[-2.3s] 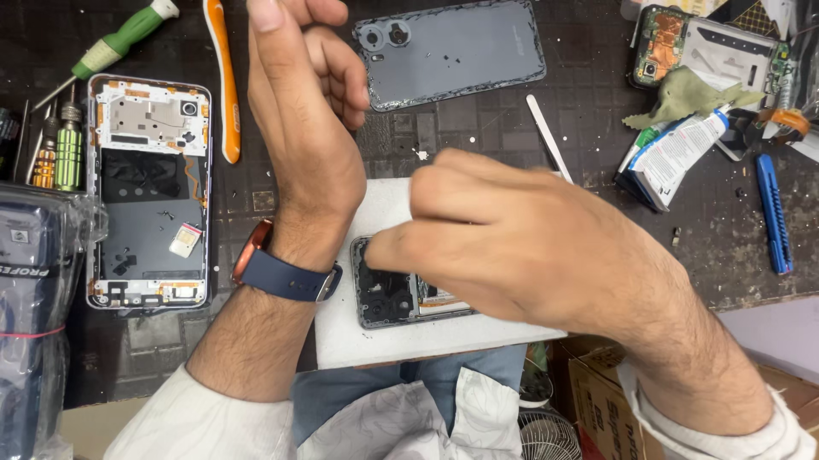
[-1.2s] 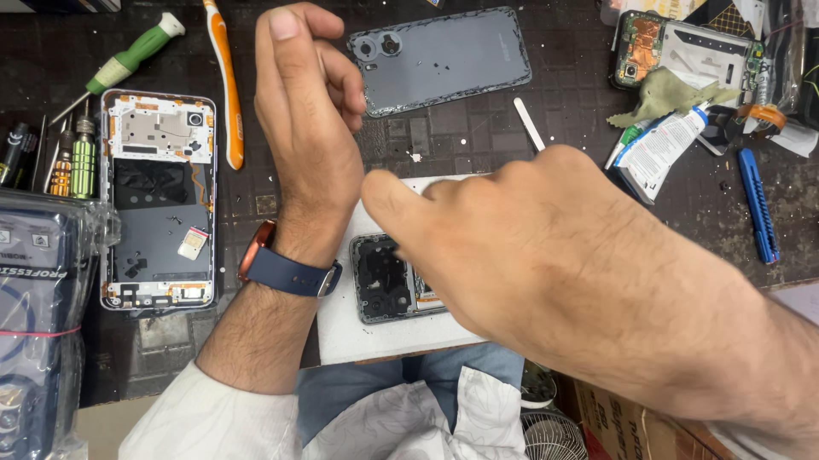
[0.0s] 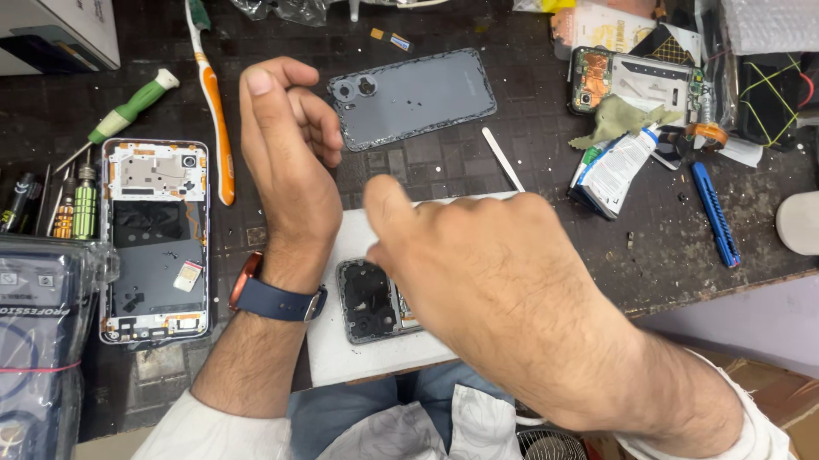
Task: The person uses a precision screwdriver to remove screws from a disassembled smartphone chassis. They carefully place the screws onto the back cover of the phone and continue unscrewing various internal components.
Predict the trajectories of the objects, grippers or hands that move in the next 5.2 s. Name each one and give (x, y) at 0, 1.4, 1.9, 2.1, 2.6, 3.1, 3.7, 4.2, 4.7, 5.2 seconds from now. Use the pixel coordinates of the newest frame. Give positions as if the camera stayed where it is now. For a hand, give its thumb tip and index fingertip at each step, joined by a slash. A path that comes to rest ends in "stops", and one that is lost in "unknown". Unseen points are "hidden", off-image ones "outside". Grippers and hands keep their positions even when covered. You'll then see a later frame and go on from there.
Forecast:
red precision screwdriver: hidden hidden (479, 41) (462, 52) (473, 57) (594, 174) (594, 279) (595, 284) (597, 287) (608, 297)
left hand: (249, 77)/(312, 86) (250, 80)/(312, 86) (257, 84)/(314, 94) (255, 78)/(313, 93) (253, 80)/(311, 92) (262, 79)/(319, 95) (255, 83)/(316, 93) (254, 85)/(313, 95) (259, 92)/(317, 98) (260, 90)/(317, 98)
right hand: (398, 256)/(422, 235) (390, 282)/(359, 231) (457, 61)/(500, 13) (445, 67)/(476, 37) (467, 59)/(508, 34) (556, 167)/(661, 126) (558, 286)/(635, 247) (558, 291)/(634, 255) (557, 294)/(633, 254) (559, 294)/(661, 261)

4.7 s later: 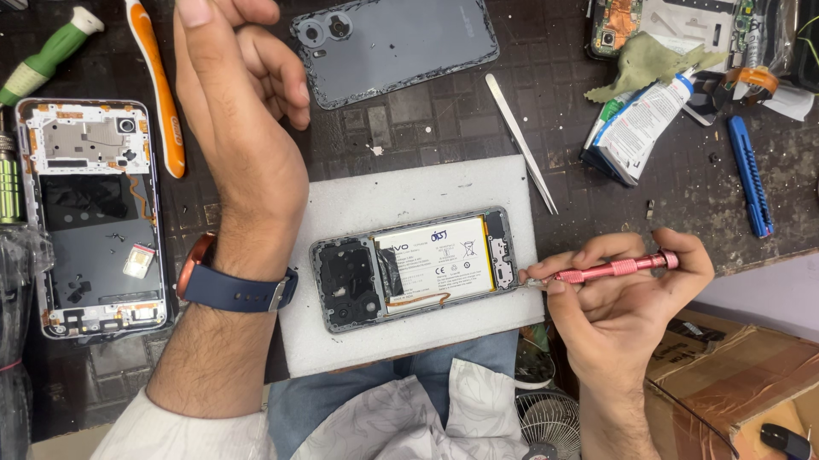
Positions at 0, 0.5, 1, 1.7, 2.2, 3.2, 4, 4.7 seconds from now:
red precision screwdriver: (607, 271) (618, 284) (610, 276) (533, 303) (565, 299) (565, 308) (561, 296) outside
left hand: (181, 26)/(272, 38) (181, 23)/(273, 38) (182, 25)/(274, 40) (181, 22)/(271, 38) (170, 36)/(277, 36) (174, 14)/(278, 34) (186, 16)/(281, 31) (146, 15)/(209, 8)
right hand: (560, 276)/(652, 236) (562, 277)/(686, 247) (565, 274)/(673, 243) (549, 322)/(559, 311) (571, 334)/(619, 310) (575, 331)/(624, 312) (551, 322)/(601, 284) outside

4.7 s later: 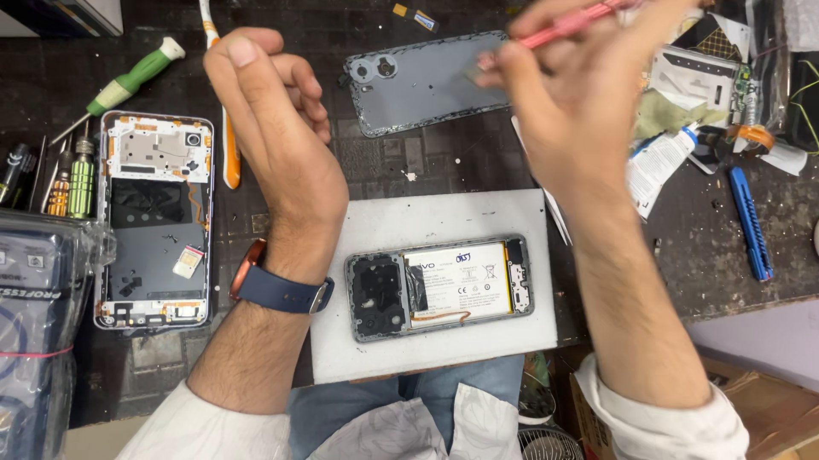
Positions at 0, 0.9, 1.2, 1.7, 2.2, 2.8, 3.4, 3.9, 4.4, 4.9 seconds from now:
red precision screwdriver: (563, 28) (495, 41) (509, 45) (547, 77) (572, 222) (616, 250) (613, 266) stops
left hand: (239, 60)/(282, 54) (46, 118)/(195, 69) outside/(96, 91) (153, 107)/(253, 100) (258, 59)/(341, 113) (280, 72)/(352, 124) (284, 72)/(356, 126) (288, 70)/(359, 126) (286, 79)/(351, 103) (286, 79)/(348, 100)
right hand: (517, 45)/outside (468, 54)/(522, 14) (480, 49)/(550, 2) (519, 78)/(592, 15) (548, 225)/(624, 168) (577, 248)/(665, 227) (574, 259)/(665, 245) (576, 257)/(663, 242) (575, 258)/(665, 238) (578, 257)/(668, 237)

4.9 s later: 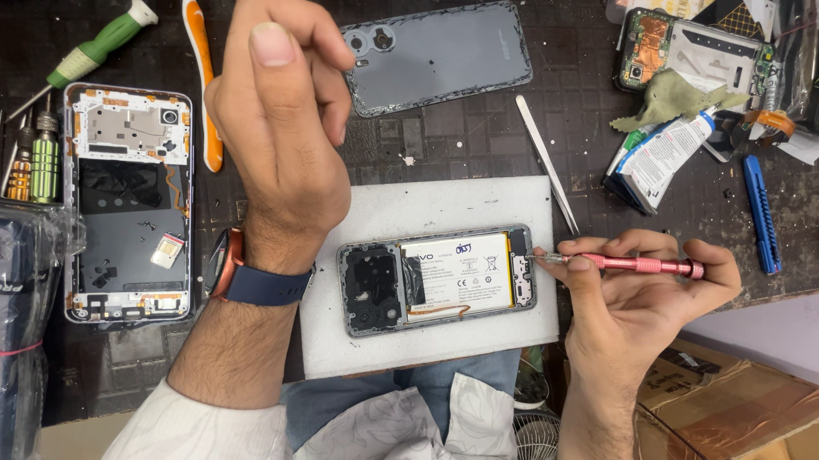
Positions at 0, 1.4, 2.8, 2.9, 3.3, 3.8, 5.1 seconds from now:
red precision screwdriver: (627, 264) (567, 269) (591, 261) (590, 262) (572, 274) (564, 280) (548, 272)
left hand: (264, 40)/(340, 70) (253, 35)/(326, 58) (263, 19)/(329, 56) unknown
right hand: (584, 254)/(684, 237) (562, 280)/(584, 249) (593, 277)/(652, 261) (598, 286)/(638, 252) (577, 292)/(639, 286) (570, 299)/(622, 291) (561, 294)/(619, 305)

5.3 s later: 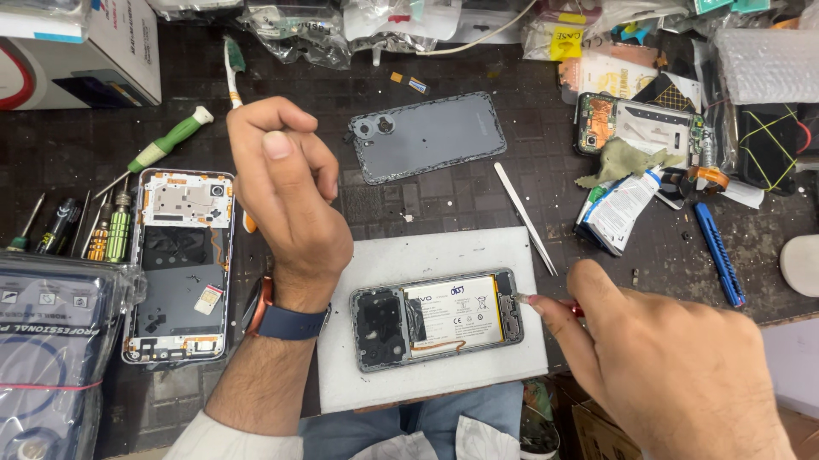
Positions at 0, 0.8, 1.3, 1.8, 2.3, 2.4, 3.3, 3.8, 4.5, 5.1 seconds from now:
red precision screwdriver: (553, 305) (566, 295) (592, 156) (507, 85) (447, 154) (440, 160) (461, 148) (486, 111) (507, 120) (502, 118)
grey phone back cover: (427, 138) (427, 138) (427, 138) (431, 120) (427, 126) stops
tiny dark screw: hidden hidden hidden hidden hidden hidden hidden (422, 177) (446, 187) (434, 184)
left hand: (272, 133)/(307, 133) (249, 136)/(297, 134) (173, 162)/(254, 132) (146, 156)/(232, 131) (152, 166)/(229, 137) (150, 166)/(228, 137) (156, 155)/(236, 132) (332, 130)/(346, 136) (437, 195)/(425, 171) (433, 190)/(424, 182)
right hand: (555, 318)/(610, 321) (554, 309)/(588, 284) (555, 183)/(557, 143) (492, 127)/(502, 78) (441, 166)/(437, 146) (437, 170)/(429, 156) (462, 142)/(472, 87) (473, 123)/(524, 51) (488, 111)/(525, 63) (477, 116)/(524, 62)

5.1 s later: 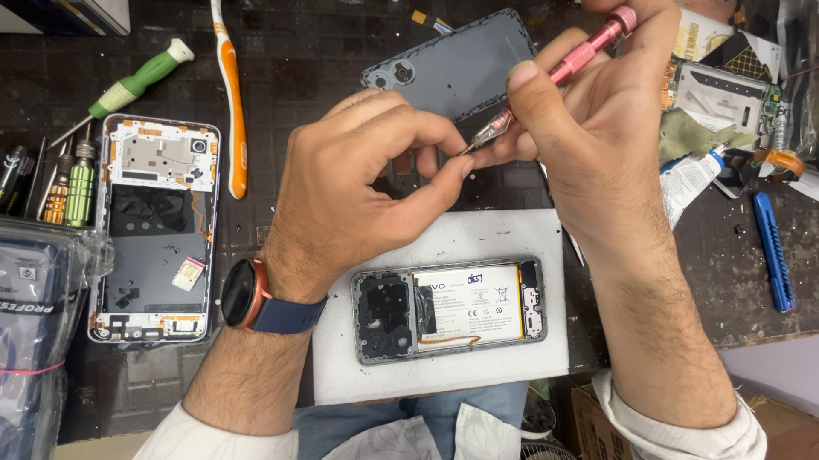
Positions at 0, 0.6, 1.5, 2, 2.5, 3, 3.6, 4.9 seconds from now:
red precision screwdriver: (554, 75) (564, 73) (432, 289) (431, 288) (432, 289) hidden hidden hidden
left hand: (461, 161)/(453, 150) (446, 153)/(441, 126) (363, 79)/(398, 105) (355, 79)/(395, 109) (354, 77)/(395, 104) (342, 74)/(386, 97) (334, 83)/(376, 90) (289, 78)/(348, 67)
right hand: (524, 70)/(593, 1) (536, 68)/outside (400, 308)/(450, 254) (403, 303)/(451, 254) (405, 305)/(453, 255) (381, 406)/(365, 384) (371, 386)/(411, 355) (393, 406)/(414, 373)

